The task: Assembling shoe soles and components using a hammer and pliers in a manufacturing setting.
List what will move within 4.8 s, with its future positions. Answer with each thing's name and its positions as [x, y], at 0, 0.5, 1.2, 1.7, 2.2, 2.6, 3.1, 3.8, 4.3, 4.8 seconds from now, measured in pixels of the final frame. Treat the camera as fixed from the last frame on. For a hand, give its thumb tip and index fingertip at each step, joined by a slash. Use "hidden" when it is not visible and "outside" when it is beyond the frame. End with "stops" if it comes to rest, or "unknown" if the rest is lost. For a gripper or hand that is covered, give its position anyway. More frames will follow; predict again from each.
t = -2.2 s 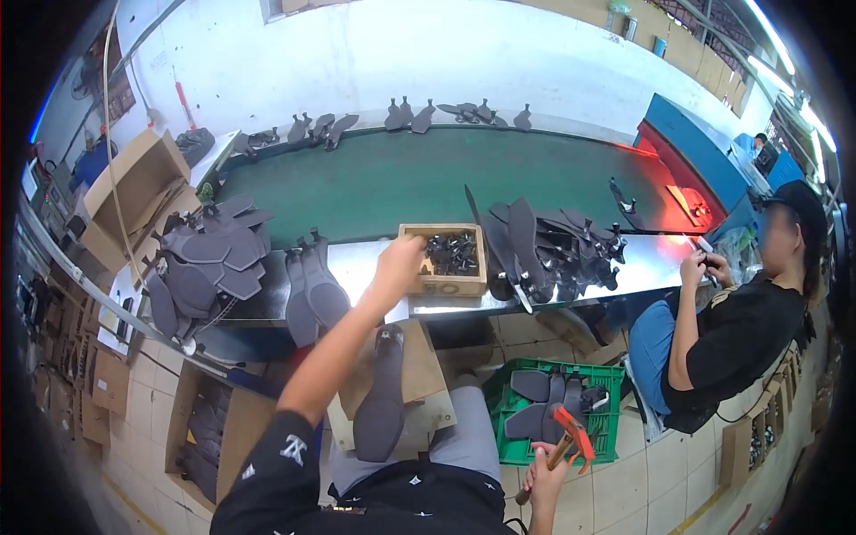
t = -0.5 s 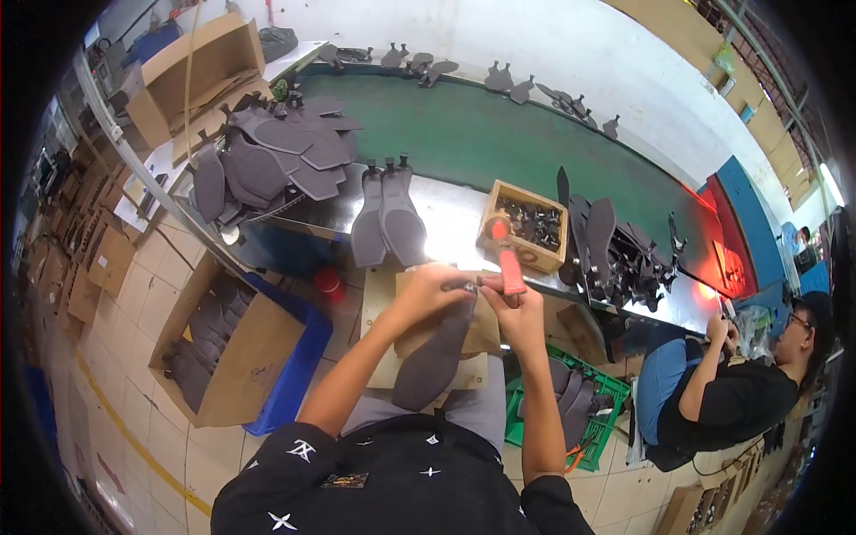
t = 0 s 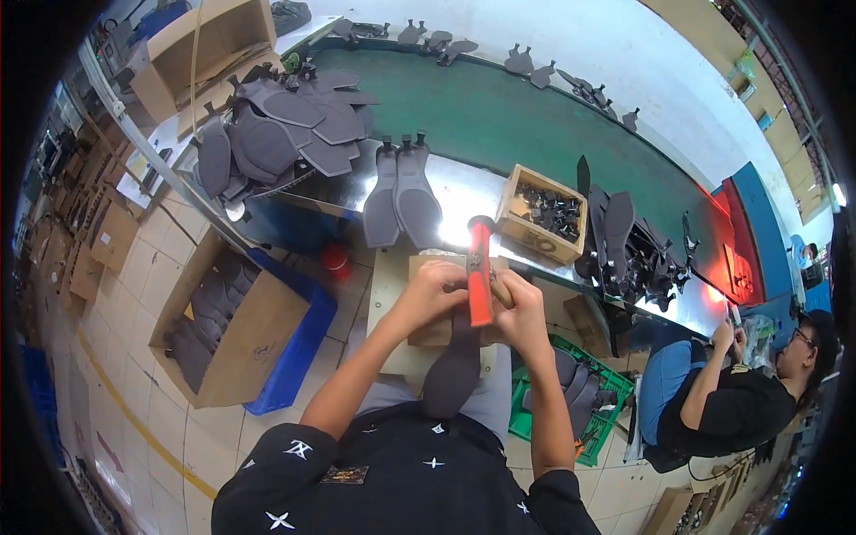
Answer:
red-headed hammer with wooden handle: [490, 281] [531, 288] [543, 317] [505, 301] [474, 325] [474, 325] [474, 325] [474, 323] [549, 405] [572, 371]
dark gray heeled shoe sole: [457, 350] [457, 354] [456, 353] [466, 422] [462, 461] [482, 444] [415, 197] [412, 190] stops
dark gray heeled shoe sole: [618, 230] [618, 230] [618, 230] [618, 230] [618, 230] [618, 230] [618, 230] [416, 337] [461, 327] [461, 327]
small black heel tip: [483, 279] [477, 286] [470, 289] [481, 367] [491, 408] [512, 400] [414, 134] [409, 126] stops
left hand: [468, 298]/[474, 283] [476, 301]/[475, 284] [469, 312]/[461, 243] [477, 386]/[455, 382] [479, 424]/[493, 435] [490, 408]/[513, 403] [404, 176]/[376, 143] [425, 310]/[427, 287] [532, 223]/[536, 210] [536, 214]/[534, 207]
right hand: [492, 294]/[490, 279] [517, 320]/[521, 303] [524, 341]/[540, 305] [509, 329]/[515, 291] [496, 410]/[460, 405] [532, 390]/[493, 400] [616, 266]/[624, 266] [493, 354]/[532, 304] [525, 403]/[521, 400] [552, 356]/[546, 351]

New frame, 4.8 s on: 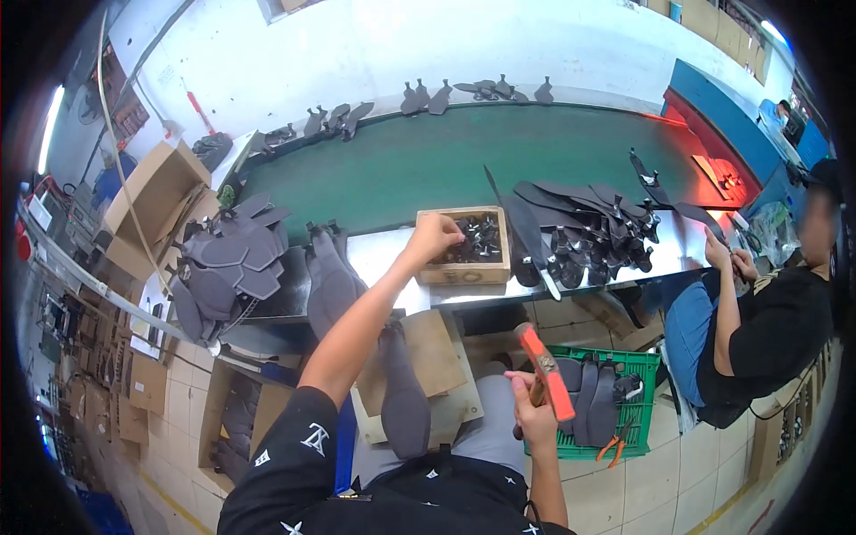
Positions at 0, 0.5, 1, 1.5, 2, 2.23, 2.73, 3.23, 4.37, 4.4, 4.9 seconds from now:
red-headed hammer with wooden handle: [539, 388] [536, 376] [523, 369] [481, 394] [445, 385] [438, 336] [402, 337] [410, 330] [424, 368] [421, 366] [451, 356]
dark gray heeled shoe sole: [401, 391] [401, 391] [401, 391] [401, 391] [401, 391] [405, 392] [418, 403] [419, 402] [420, 406] stops
small black heel tip: hidden hidden [462, 360] [437, 398] [413, 409] [406, 342] hidden hidden [402, 342] [402, 342] [401, 367]
left hand: [462, 244]/[459, 238] [468, 247]/[467, 237] [440, 380]/[452, 381] [390, 371]/[378, 348] [416, 419]/[396, 394] [393, 344]/[377, 322] [400, 346]/[395, 327] [399, 344]/[399, 326] [413, 357]/[375, 307] [415, 356]/[372, 304] [401, 375]/[402, 359]
right hand: [514, 380]/[510, 377] [512, 371]/[508, 367] [487, 374]/[480, 350] [439, 407]/[446, 391] [422, 406]/[421, 402] [417, 355]/[413, 348] [411, 344]/[402, 331] [409, 344]/[405, 331] [428, 384]/[429, 356] [422, 381]/[421, 354] [442, 370]/[441, 351]

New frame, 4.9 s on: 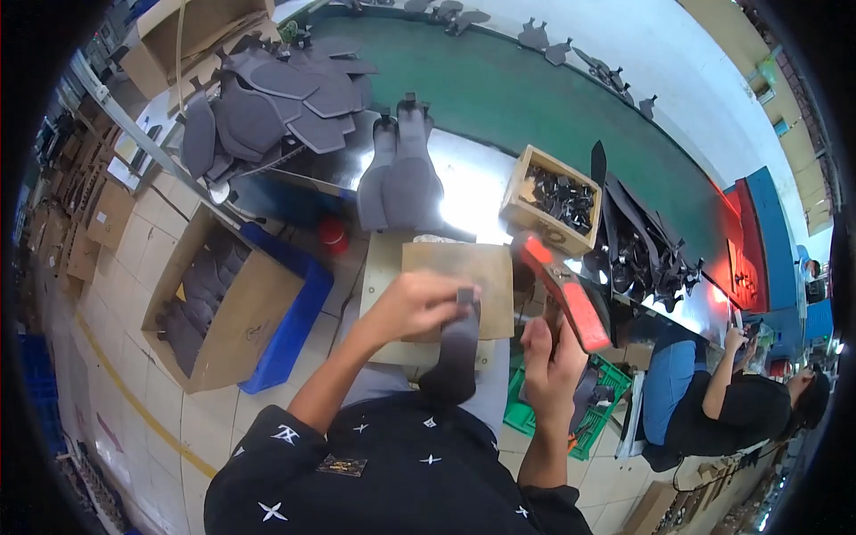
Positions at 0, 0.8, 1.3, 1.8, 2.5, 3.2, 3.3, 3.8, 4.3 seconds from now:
red-headed hammer with wooden handle: [555, 316] [476, 323] stops
dark gray heeled shoe sole: [456, 348] [429, 491] [426, 510] [465, 488] [477, 491] [476, 492] [476, 487] [414, 190] [412, 162]
dark gray heeled shoe sole: hidden hidden hidden hidden hidden hidden hidden [611, 238] [548, 284]
small black heel tip: [465, 296] [469, 462] [456, 469] [504, 441] [521, 445] [520, 446] [518, 442] [436, 107] [420, 92]
left hand: [464, 304]/[469, 287] [457, 485]/[473, 484] [445, 506]/[447, 492] [500, 463]/[499, 485] [507, 467]/[502, 488] [510, 470]/[508, 487] [509, 468]/[509, 480] [426, 183]/[415, 163] [569, 328]/[636, 257]
right hand: [531, 323]/[538, 303] [479, 476]/[470, 447] [476, 505]/[457, 463] [542, 462]/[478, 444] [552, 449]/[499, 452] [534, 465]/[493, 444] [531, 457]/[497, 442] [596, 277]/[616, 269] [700, 373]/[695, 325]

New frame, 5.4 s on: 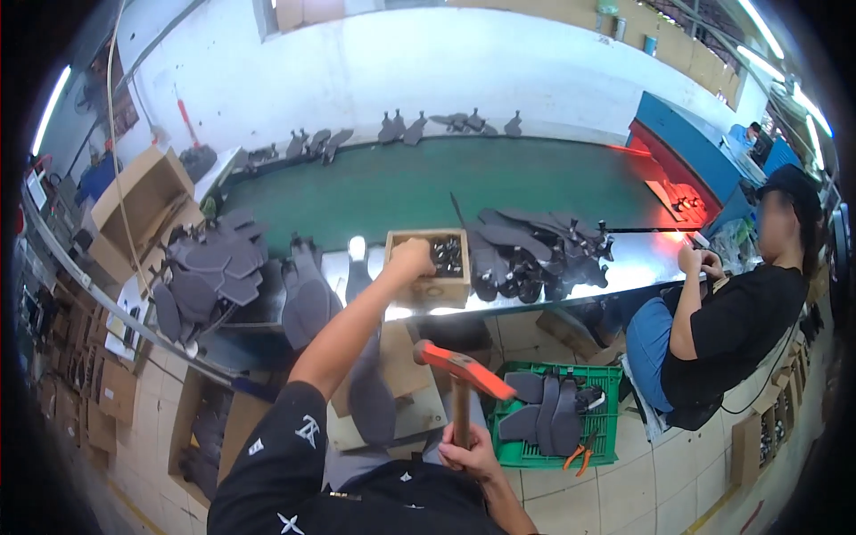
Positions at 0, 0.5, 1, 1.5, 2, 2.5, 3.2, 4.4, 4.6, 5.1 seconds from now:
red-headed hammer with wooden handle: [460, 399] [556, 361] [563, 412] [555, 401] [509, 406] [420, 310] [373, 341] [432, 340] [392, 361] [392, 396]
dark gray heeled shoe sole: [370, 392] [370, 392] [370, 392] [370, 392] [370, 392] [385, 391] [398, 409] [398, 412] [388, 470] [376, 502]
small black heel tip: hidden hidden hidden [445, 310] [408, 422] [383, 328] hidden [382, 357] [375, 416] [375, 451]
left hand: [430, 270]/[420, 262] [408, 276]/[410, 266] [442, 266]/[431, 261] [437, 320]/[436, 301] [408, 444]/[378, 385] [382, 328]/[377, 317] [382, 356]/[376, 342] [378, 364]/[375, 345] [378, 432]/[374, 427] [382, 469]/[409, 487]
right hand: [441, 452]/[445, 441] [519, 373]/[504, 367] [531, 411]/[518, 412] [511, 396]/[506, 382] [419, 432]/[423, 404] [390, 339]/[394, 329] [383, 349]/[379, 336] [428, 374]/[429, 348] [409, 382]/[396, 352] [389, 436]/[373, 457]

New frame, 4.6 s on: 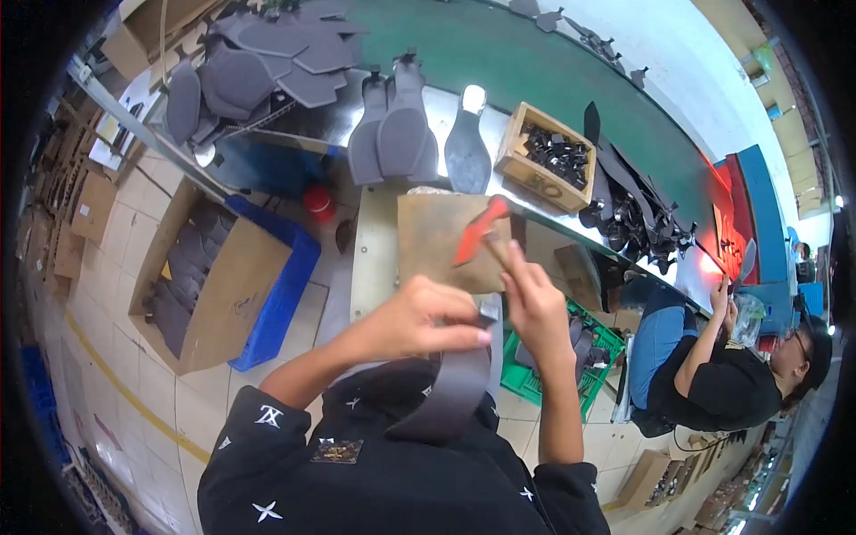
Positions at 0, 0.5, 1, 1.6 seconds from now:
red-headed hammer with wooden handle: [498, 250] [475, 288] stops
dark gray heeled shoe sole: [457, 384] [457, 432] [503, 300] [469, 138]
small black heel tip: [486, 320] [494, 374] [587, 231] [498, 82]
left hand: [479, 340]/[464, 328] [491, 397]/[500, 420] [489, 318]/[497, 278] [442, 174]/[426, 134]
right hand: [505, 281]/[512, 244] [545, 369]/[474, 375] [633, 249]/[616, 242] [626, 186]/[626, 187]

